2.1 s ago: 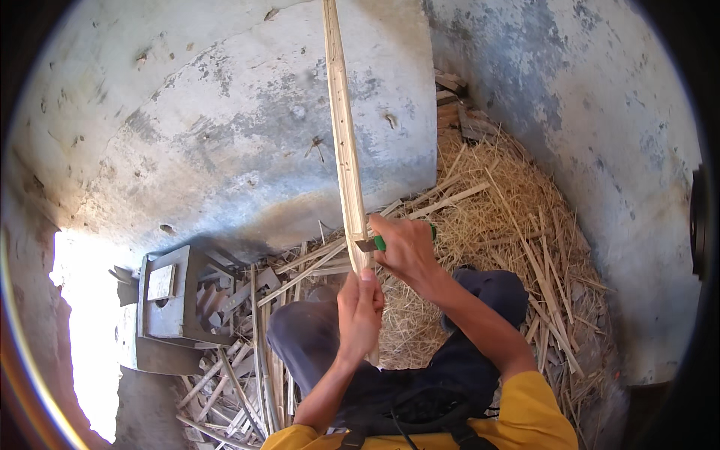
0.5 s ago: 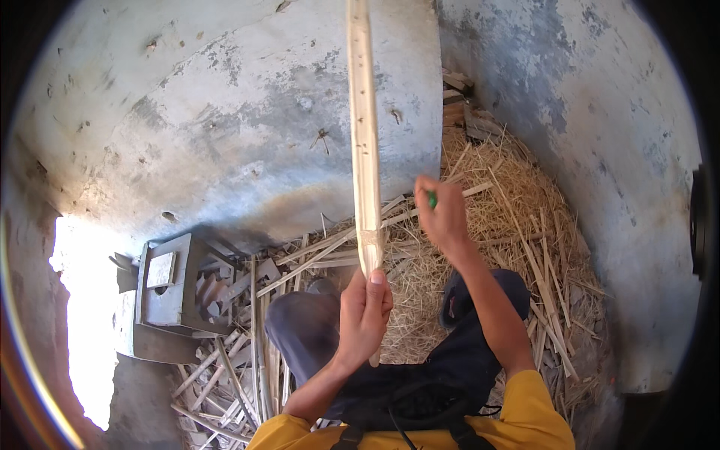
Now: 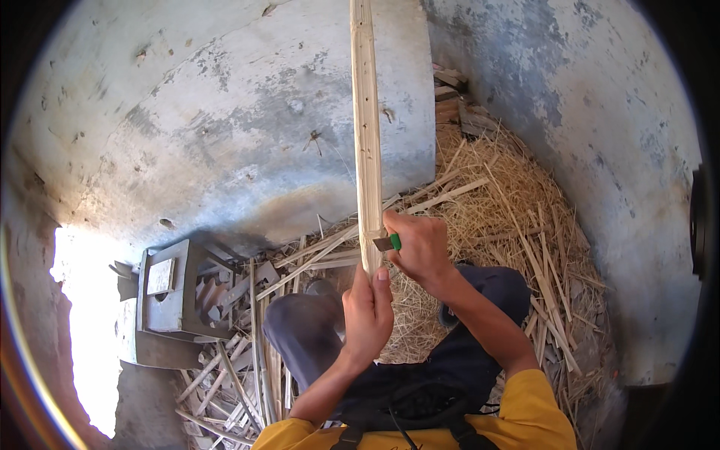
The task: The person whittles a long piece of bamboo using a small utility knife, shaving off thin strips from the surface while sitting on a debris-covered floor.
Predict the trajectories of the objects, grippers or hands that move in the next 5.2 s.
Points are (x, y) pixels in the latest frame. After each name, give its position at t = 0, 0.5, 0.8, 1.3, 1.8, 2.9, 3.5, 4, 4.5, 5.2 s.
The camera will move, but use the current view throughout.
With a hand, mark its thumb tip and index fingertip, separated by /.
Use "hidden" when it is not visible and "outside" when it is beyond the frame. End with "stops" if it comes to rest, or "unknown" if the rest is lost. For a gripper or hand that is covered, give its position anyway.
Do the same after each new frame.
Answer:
long bamboo strip: (368, 163) (423, 183) (357, 170) (356, 168) (415, 182) (342, 168) (399, 175) (358, 171) (372, 174) (363, 180)
green utility knife: (395, 241) (442, 153) (412, 217) (384, 247) (436, 154) (373, 234) (379, 235) (384, 235) (391, 217) (381, 209)
left hand: (382, 270)/(386, 270) (397, 299)/(392, 304) (375, 277)/(377, 284) (375, 270)/(373, 274) (389, 295)/(382, 303) (369, 271)/(366, 276) (392, 298)/(390, 301) (373, 283)/(374, 290) (379, 288)/(380, 293) (368, 293)/(368, 302)
right hand: (383, 240)/(393, 229) (431, 157)/(429, 157) (397, 213)/(402, 212) (375, 245)/(382, 233) (421, 169)/(421, 166) (368, 227)/(377, 227) (399, 166)/(402, 181) (376, 232)/(378, 225) (380, 212)/(383, 208) (367, 202)/(377, 205)

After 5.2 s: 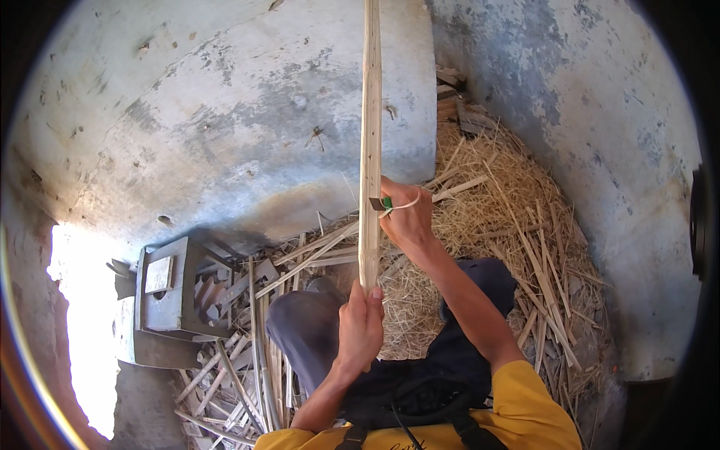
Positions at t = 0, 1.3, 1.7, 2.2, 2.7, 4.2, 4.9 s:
long bamboo strip: (370, 174) (405, 198) (387, 187) (367, 186) (371, 188) (356, 189) (359, 191)
green utility knife: (387, 204) (440, 186) (424, 198) (396, 268) (409, 245) (381, 266) (379, 264)
left hand: (376, 287)/(375, 296) (384, 315)/(383, 318) (379, 299)/(379, 301) (383, 289)/(379, 286) (381, 289)/(376, 293) (368, 287)/(374, 294) (369, 289)/(375, 301)
right hand: (373, 196)/(384, 200) (425, 163)/(401, 160) (419, 206)/(421, 190) (388, 282)/(398, 268) (393, 264)/(407, 254) (379, 276)/(392, 269) (374, 277)/(386, 270)

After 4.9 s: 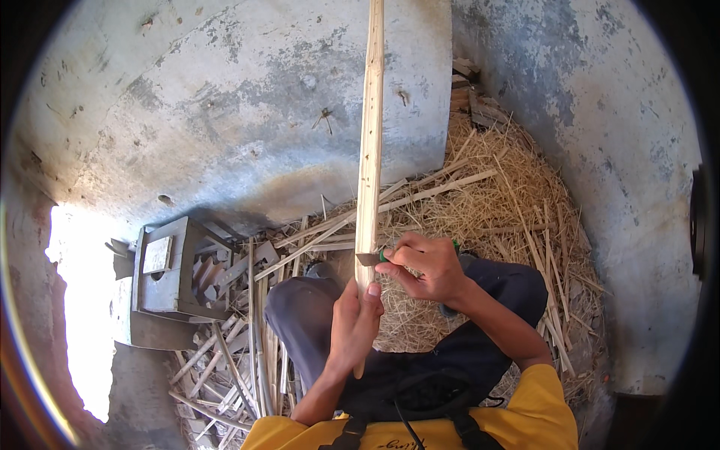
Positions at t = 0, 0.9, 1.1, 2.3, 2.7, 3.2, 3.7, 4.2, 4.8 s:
long bamboo strip: (369, 178) (370, 183) (368, 185) (365, 181) (387, 186) (404, 198) (384, 192) (365, 188) (355, 189)
green utility knife: (386, 256) (403, 250) (388, 267) (384, 266) (399, 244) (449, 197) (421, 231) (380, 278) (380, 259)
left hand: (374, 283)/(378, 295) (369, 288)/(377, 300) (372, 287)/(375, 292) (374, 294)/(365, 304) (382, 301)/(376, 305) (382, 318)/(372, 323) (376, 312)/(376, 315) (385, 305)/(366, 301) (365, 293)/(353, 306)
right hand: (380, 270)/(394, 264) (396, 261)/(405, 250) (386, 282)/(393, 269) (380, 281)/(393, 272) (394, 255)/(406, 249) (430, 187)/(438, 193) (407, 238)/(419, 227) (375, 295)/(385, 282) (376, 268)/(385, 259)

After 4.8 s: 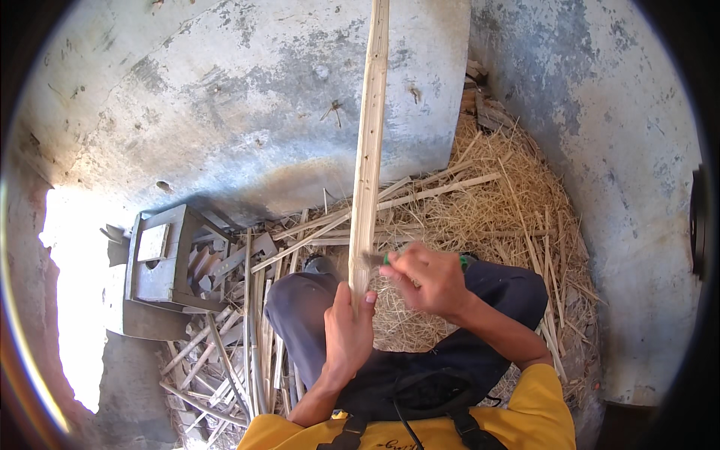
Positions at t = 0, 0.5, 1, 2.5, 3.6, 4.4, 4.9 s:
long bamboo strip: (366, 186) (377, 185) (362, 184) (377, 184) (368, 187) (346, 207) (342, 230)
green utility knife: (390, 259) (406, 232) (401, 254) (388, 255) (382, 247) (390, 209) (423, 186)
left hand: (372, 293)/(358, 306) (379, 300)/(367, 308) (368, 297)/(355, 307) (370, 301)/(353, 311) (359, 302)/(346, 317) (343, 323)/(332, 332) (332, 350)/(327, 358)
right hand: (385, 268)/(395, 259) (401, 238)/(412, 233) (396, 264)/(408, 257) (383, 265)/(393, 258) (375, 258)/(385, 249) (370, 203)/(380, 203) (415, 188)/(422, 179)

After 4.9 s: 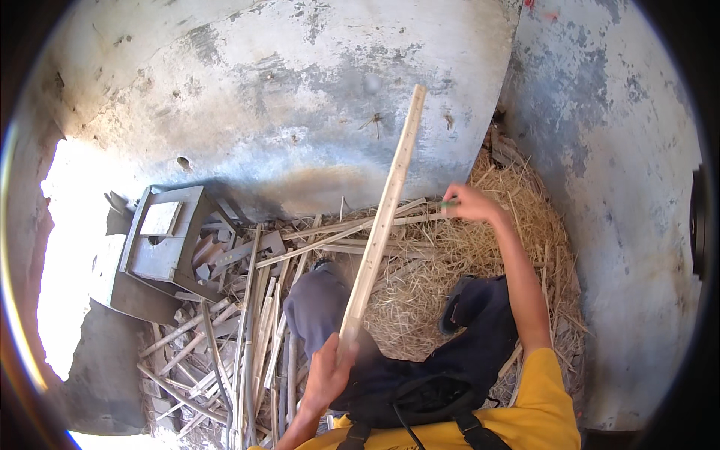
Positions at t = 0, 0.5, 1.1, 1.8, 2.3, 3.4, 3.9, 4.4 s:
long bamboo strip: (380, 231) (387, 213) (423, 199) (415, 196) (417, 206) (413, 220) (453, 222) (445, 197)
green utility knife: (450, 204) (445, 213) (433, 277) (435, 265) (461, 213) (485, 190) (499, 196) (453, 272)
left hand: (355, 346)/(347, 354) (381, 316)/(381, 324) (416, 307)/(413, 297) (408, 302)/(399, 304) (401, 310)/(397, 312) (380, 335)/(383, 341) (406, 321)/(398, 336) (425, 290)/(424, 297)
right hand: (443, 205)/(449, 198) (437, 224)/(435, 214) (429, 289)/(433, 271) (429, 278)/(435, 261) (453, 220)/(457, 209) (468, 183)/(456, 185) (486, 195)/(473, 186) (447, 283)/(452, 266)

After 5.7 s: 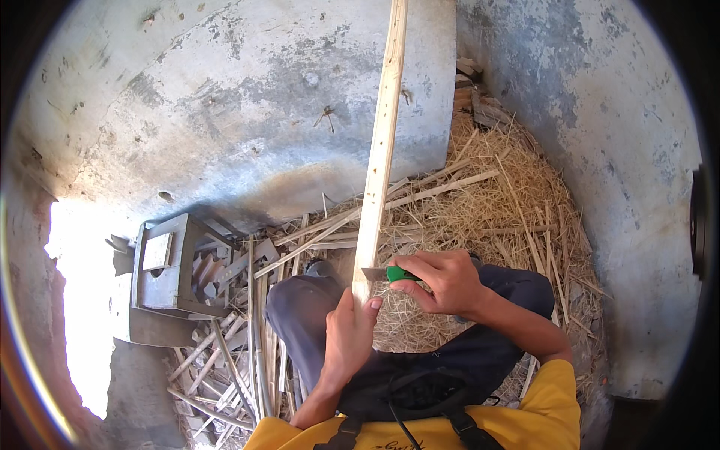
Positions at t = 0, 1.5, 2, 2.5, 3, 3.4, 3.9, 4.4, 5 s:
long bamboo strip: (377, 186) (391, 210) (399, 242) (353, 222) (385, 194) (391, 190) (383, 189) (411, 217) (403, 215)
green utility knife: (399, 273) (424, 199) (469, 126) (404, 223) (395, 284) (401, 277) (396, 274) (459, 161) (451, 171)
left hand: (377, 298)/(368, 304) (374, 331)/(364, 333) (356, 363)/(344, 367) (340, 323)/(348, 347) (372, 302)/(378, 310) (378, 298)/(377, 298) (379, 297)/(366, 308) (379, 331)/(374, 334) (363, 331)/(348, 339)
right hand: (394, 285)/(397, 265) (416, 204)/(421, 196) (456, 123)/(459, 129) (395, 233)/(401, 226) (390, 296)/(395, 279) (397, 288)/(403, 270) (393, 286)/(399, 267) (447, 166)/(451, 170) (439, 177)/(439, 176)

